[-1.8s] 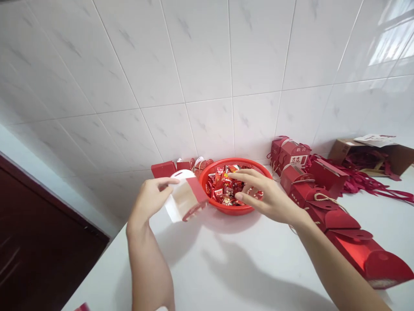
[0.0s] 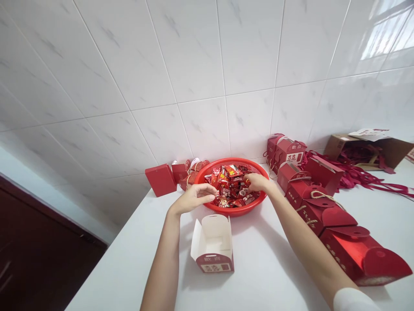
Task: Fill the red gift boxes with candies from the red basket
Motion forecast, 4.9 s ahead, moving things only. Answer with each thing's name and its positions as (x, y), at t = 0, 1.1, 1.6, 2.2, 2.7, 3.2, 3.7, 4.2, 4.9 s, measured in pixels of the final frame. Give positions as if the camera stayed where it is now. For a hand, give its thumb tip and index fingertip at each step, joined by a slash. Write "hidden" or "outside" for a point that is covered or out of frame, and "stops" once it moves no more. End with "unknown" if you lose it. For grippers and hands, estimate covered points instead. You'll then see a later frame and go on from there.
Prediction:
handful of red and yellow wrapped candies: hidden hidden hidden hidden (233, 181) (236, 176) (243, 174) (255, 164) (259, 167)
left hand: (217, 198)/(217, 196) (230, 204)/(232, 194) (230, 204)/(232, 195) (229, 203)/(232, 196) (229, 198)/(231, 191) (230, 194)/(230, 184) (230, 191)/(231, 183) (236, 185)/(245, 182) (234, 183)/(232, 186)
right hand: (248, 190)/(243, 181) (247, 188)/(243, 185) (247, 199)/(239, 182) (250, 198)/(240, 188) (238, 187)/(237, 186) (238, 182)/(235, 178) (242, 170)/(242, 168) (254, 161)/(259, 161) (257, 158)/(259, 159)

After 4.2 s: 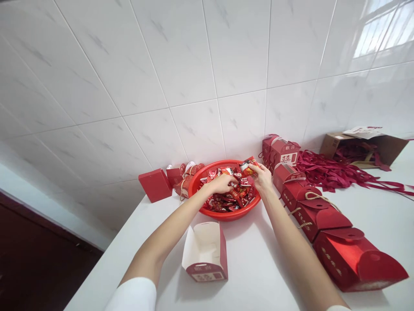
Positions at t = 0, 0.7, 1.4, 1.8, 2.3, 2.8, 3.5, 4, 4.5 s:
left hand: (230, 188)/(239, 186) (228, 187)/(226, 189) (242, 205)/(247, 192) (239, 194)/(247, 185) (223, 180)/(229, 165) (237, 198)/(242, 199) unknown

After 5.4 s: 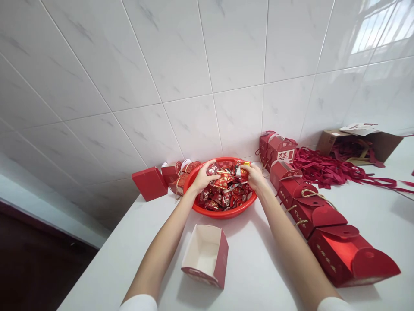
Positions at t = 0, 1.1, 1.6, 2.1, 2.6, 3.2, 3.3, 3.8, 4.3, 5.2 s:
handful of red and yellow wrapped candies: (243, 170) (242, 168) (239, 168) (236, 168) (242, 166) (243, 165) (242, 165) (231, 164) (211, 202) (214, 253)
left hand: (221, 175)/(218, 161) (232, 176)/(227, 181) (229, 171)/(223, 179) (226, 169)/(228, 172) (225, 196)/(225, 191) (221, 188)/(221, 182) (219, 184)/(219, 179) (203, 239)/(210, 233) (195, 230)/(205, 225) (199, 224)/(202, 220)
right hand: (238, 166)/(241, 165) (233, 172)/(238, 167) (231, 176)/(233, 164) (229, 175)/(230, 166) (234, 172)/(237, 164) (233, 171)/(238, 163) (233, 171)/(238, 164) (224, 174)/(225, 161) (208, 218)/(209, 207) (228, 238)/(220, 233)

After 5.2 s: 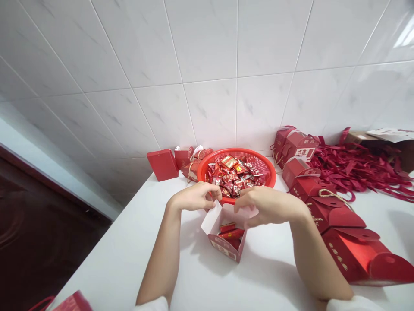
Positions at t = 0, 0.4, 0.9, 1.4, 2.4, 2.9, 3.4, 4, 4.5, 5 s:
red gift box with white lining and rounded flaps: (226, 233) (228, 235) (226, 233) (229, 237) (348, 146) (337, 162) (330, 174) stops
left hand: (216, 206)/(218, 204) (223, 252)/(223, 226) (222, 231)/(214, 215) (222, 231)/(228, 223) (219, 200)/(220, 190) (216, 198)/(218, 186) (212, 194)/(215, 186) (184, 166)/(184, 158) (174, 151)/(163, 145) (159, 161)/(157, 154)
right hand: (246, 223)/(237, 217) (237, 225)/(238, 208) (239, 236)/(240, 226) (224, 253)/(228, 223) (347, 145)/(352, 125) unknown

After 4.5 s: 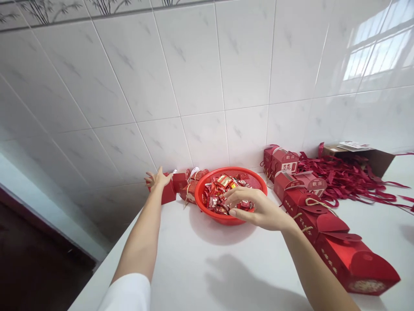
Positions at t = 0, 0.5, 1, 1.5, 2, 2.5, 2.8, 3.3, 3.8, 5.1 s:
red gift box with oval window: (166, 190) (164, 194) (184, 223) (235, 242) (233, 249) stops
left hand: (173, 175)/(163, 170) (159, 185)/(158, 179) (179, 196)/(175, 191) (230, 205)/(229, 206) (229, 217)/(233, 204) (230, 214)/(233, 203) (229, 207)/(234, 198) (234, 209)/(237, 201) unknown
right hand: (230, 212)/(227, 212) (242, 205)/(238, 204) (249, 194)/(245, 192) (251, 182)/(249, 183) (241, 194)/(240, 180) (241, 196)/(238, 189) (239, 186)/(239, 183) (239, 181)/(239, 181) (239, 192)/(237, 185) (241, 180)/(240, 173)

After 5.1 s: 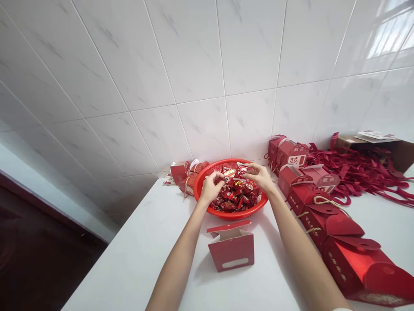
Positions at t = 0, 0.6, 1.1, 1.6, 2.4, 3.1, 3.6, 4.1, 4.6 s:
handful of red and white wrapped candies: (243, 169) (237, 172) (235, 170) (235, 173) (244, 171) stops
left hand: (222, 182)/(224, 178) (223, 186)/(229, 178) (225, 187)/(230, 177) (229, 186)/(231, 176) (232, 211)/(232, 204) (237, 211)/(229, 208) (242, 203)/(236, 204) (234, 183)/(228, 191) (232, 185)/(222, 183)
right hand: (242, 175)/(242, 167) (240, 176)/(240, 170) (240, 179)/(238, 167) (239, 180)/(239, 177) (244, 172)/(245, 172) stops

